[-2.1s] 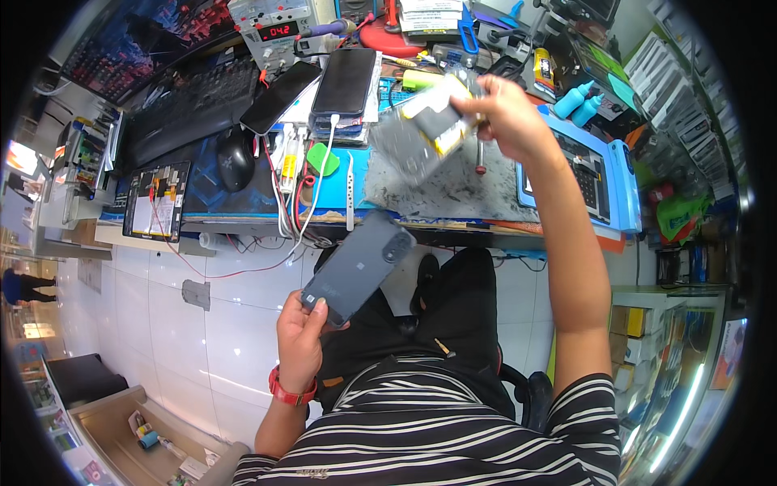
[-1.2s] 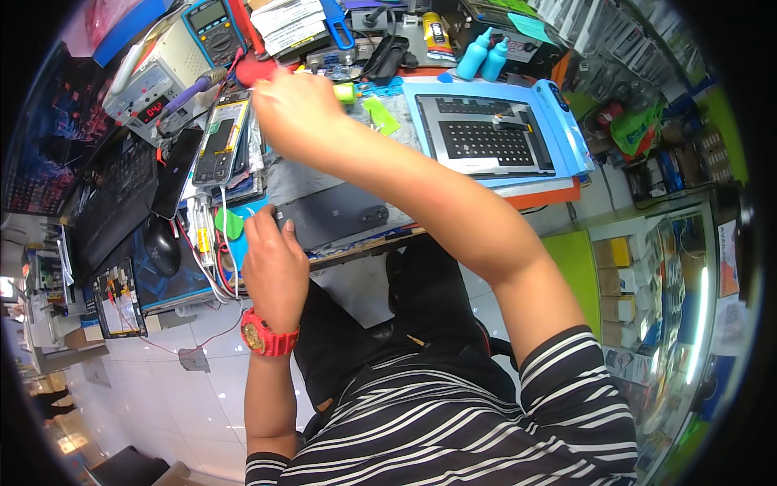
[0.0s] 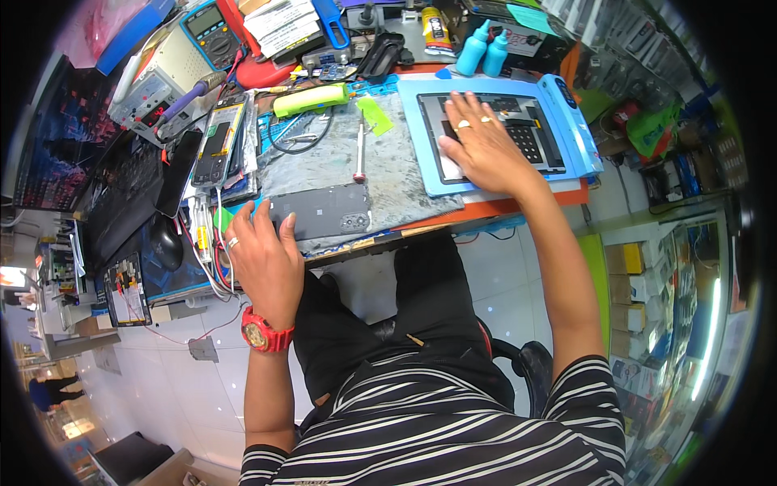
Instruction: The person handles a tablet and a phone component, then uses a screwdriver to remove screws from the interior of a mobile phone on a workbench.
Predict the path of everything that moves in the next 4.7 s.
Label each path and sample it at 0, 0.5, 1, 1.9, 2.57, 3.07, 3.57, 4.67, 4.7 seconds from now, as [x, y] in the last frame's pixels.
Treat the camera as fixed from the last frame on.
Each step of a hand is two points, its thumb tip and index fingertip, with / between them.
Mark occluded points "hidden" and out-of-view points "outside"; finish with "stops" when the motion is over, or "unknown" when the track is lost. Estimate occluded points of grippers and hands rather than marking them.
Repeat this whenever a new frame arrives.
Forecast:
tablet screen panel with perforated backing: [495, 136] [495, 136] [497, 139] [518, 141] [514, 142] [514, 143] [489, 127] [469, 365] [468, 365]
left hand: [284, 220]/[264, 205] [444, 187]/[429, 167] [454, 132]/[440, 143] [463, 124]/[462, 118] [445, 121]/[464, 117] [448, 124]/[464, 117] [360, 122]/[390, 104] [382, 388]/[407, 385] [382, 388]/[407, 386]
right hand: [443, 140]/[452, 101] [502, 120]/[514, 109] [527, 138]/[546, 143] [544, 157]/[528, 139] [542, 162]/[530, 141] [552, 162]/[540, 139] [603, 135]/[569, 104] [528, 306]/[522, 297] [529, 306]/[523, 297]

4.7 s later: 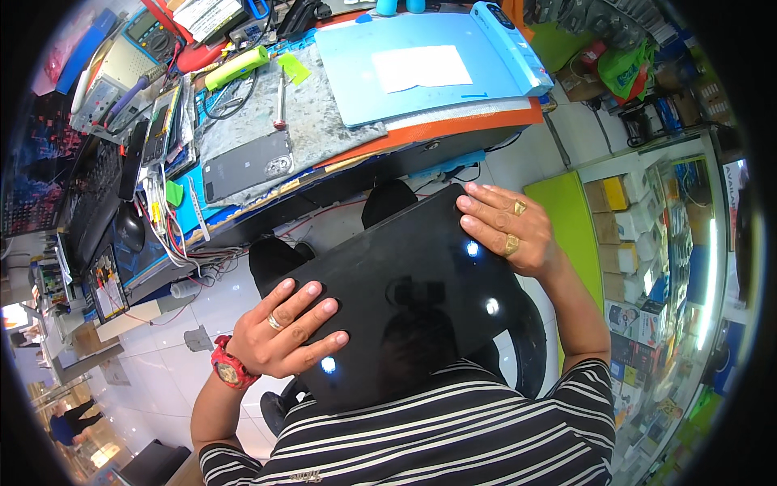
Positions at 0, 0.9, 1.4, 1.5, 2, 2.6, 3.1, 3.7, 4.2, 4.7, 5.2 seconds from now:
tablet screen panel with perforated backing: [401, 298] [388, 299] [385, 303] [384, 303] [376, 303] [356, 307] [349, 308] [361, 318] [324, 285] [223, 290] [194, 285]
left hand: [326, 336]/[347, 330] [327, 332]/[349, 324] [321, 332]/[338, 325] [318, 333]/[335, 327] [306, 319]/[315, 310] [263, 289]/[259, 269] [254, 293]/[250, 277] [296, 325]/[302, 315] [284, 312]/[298, 288] [224, 339]/[218, 315] [193, 343]/[187, 317]
right hand: [478, 231]/[466, 220] [472, 234]/[463, 225] [471, 241]/[451, 224] [470, 246]/[449, 227] [469, 239]/[453, 230] [469, 234]/[455, 229] [467, 234]/[452, 228] [458, 237]/[439, 228] [423, 245]/[402, 223] [259, 146]/[262, 141] outside

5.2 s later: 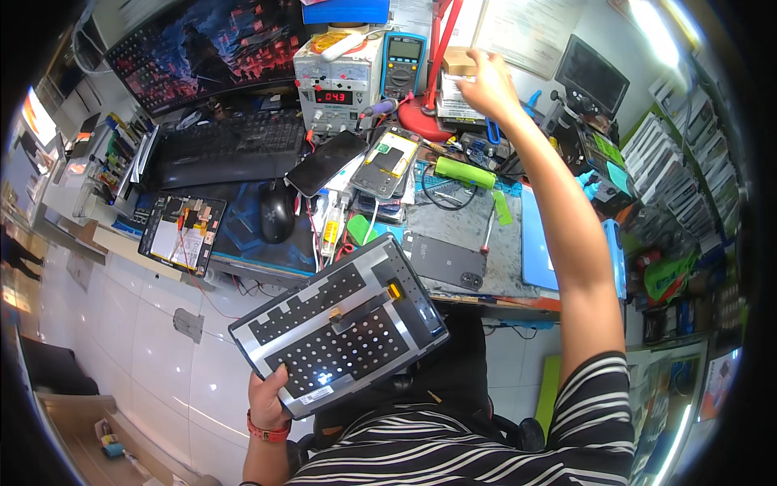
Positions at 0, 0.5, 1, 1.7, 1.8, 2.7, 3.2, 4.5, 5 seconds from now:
tablet screen panel with perforated backing: [340, 326] [349, 320] [475, 295] [574, 248] [574, 248] [579, 242] [574, 237] stops
small brown cardboard box: [460, 61] [467, 42] [601, 233] hidden hidden hidden hidden hidden hidden
lime green electric screwdriver: [465, 173] [465, 173] [465, 173] [465, 173] [465, 173] [465, 173] [465, 173] [465, 173] [450, 162]
left hand: [282, 368]/[280, 338] [281, 370]/[279, 338] [381, 311]/[391, 288] [544, 224]/[546, 231] [546, 225]/[547, 229] [545, 215]/[538, 216] [466, 282]/[469, 255] [441, 303]/[440, 276] [446, 298]/[443, 275]
right hand: [463, 78]/[473, 52] [464, 49]/[487, 40] [588, 258]/[604, 250] [595, 271]/[595, 269] [600, 271]/[589, 269] [592, 271]/[579, 270] [562, 297]/[578, 281] [503, 204]/[502, 198] [460, 168]/[457, 159]

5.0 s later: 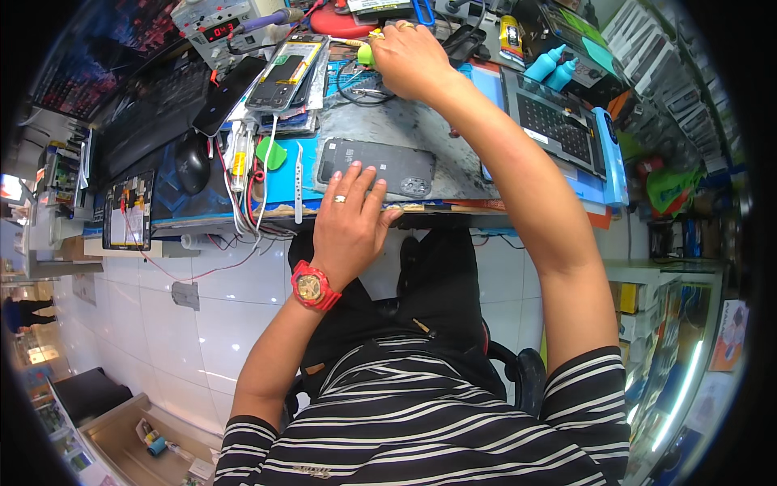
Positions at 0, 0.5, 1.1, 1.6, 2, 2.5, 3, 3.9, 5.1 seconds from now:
dark gray phone back cover: [376, 169] [381, 165] [397, 163] [397, 163] [397, 163] [387, 170] [384, 170] [379, 170] [385, 169]
lime green electric screwdriver: [374, 55] [447, 77] [478, 214] [526, 288] [495, 303] [407, 293] [401, 291] [420, 290] [435, 298]
left hand: [392, 210]/[381, 183] [394, 197]/[386, 176] [387, 143]/[391, 134] [380, 70]/[390, 63] [385, 91]/[380, 68] [373, 195]/[366, 170] [376, 202]/[366, 176] [395, 204]/[370, 178] [400, 203]/[378, 181]
right hand: [388, 59]/[384, 50] [444, 92]/[451, 74] [482, 180]/[463, 175] [547, 266]/[521, 257] [507, 282]/[485, 276] [398, 258]/[391, 267] [401, 252]/[389, 267] [426, 253]/[406, 263] [438, 267]/[427, 270]

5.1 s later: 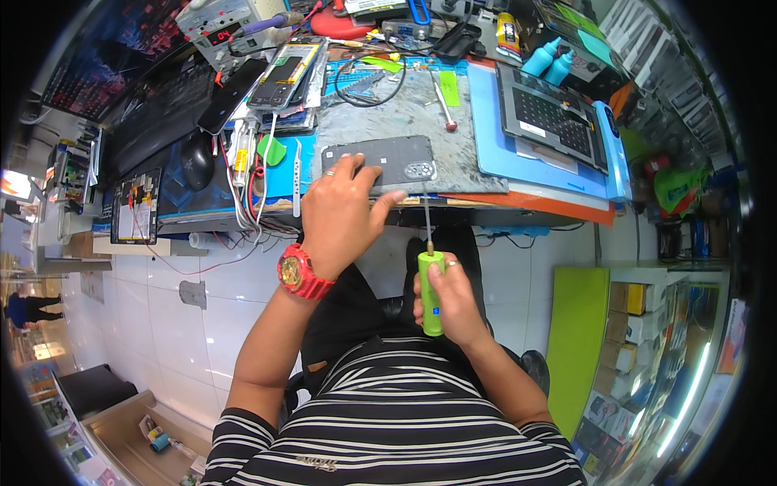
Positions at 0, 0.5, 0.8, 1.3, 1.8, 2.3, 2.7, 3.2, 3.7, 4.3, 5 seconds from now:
lime green electric screwdriver: [432, 293] [413, 285] [414, 285] [415, 285] [414, 281] [431, 278] [431, 278] [429, 282] [426, 285] stops
right hand: [435, 262]/[426, 265] [408, 251]/[400, 261] [411, 250]/[402, 260] [411, 250]/[403, 262] [410, 247]/[403, 258] [430, 245]/[420, 254] stops

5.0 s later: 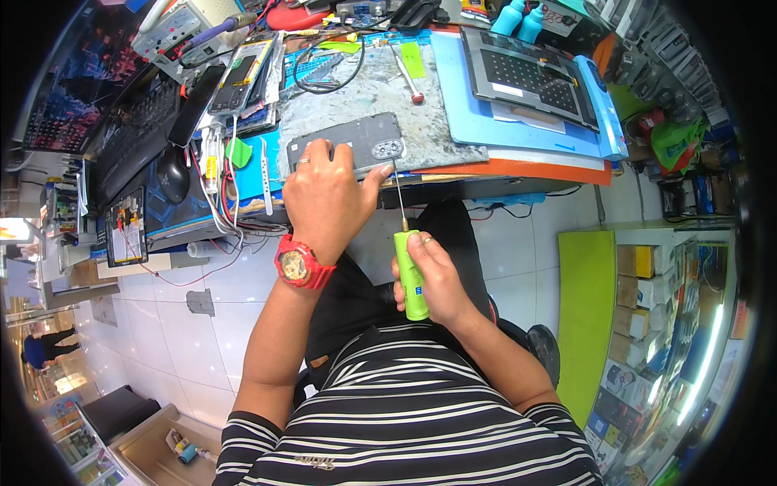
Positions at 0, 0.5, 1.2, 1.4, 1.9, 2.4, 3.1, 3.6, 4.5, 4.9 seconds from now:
dark gray phone back cover: [346, 143] [346, 143] [345, 144] [344, 145] [348, 145] [369, 146] [372, 139] stops
left hand: [380, 171]/[343, 168] [378, 172]/[342, 167] [378, 171]/[341, 165] [372, 170]/[340, 164] [334, 180]/[317, 159] [365, 186]/[347, 161] [354, 188]/[347, 161] stops
right hand: [414, 233]/[398, 247] [416, 234]/[403, 249] [409, 231]/[403, 240] [399, 235]/[395, 245] [405, 244]/[403, 243] [403, 240]/[401, 244] [398, 241]/[399, 251] [399, 234]/[399, 245] [394, 234]/[393, 247] [389, 240]/[389, 254]

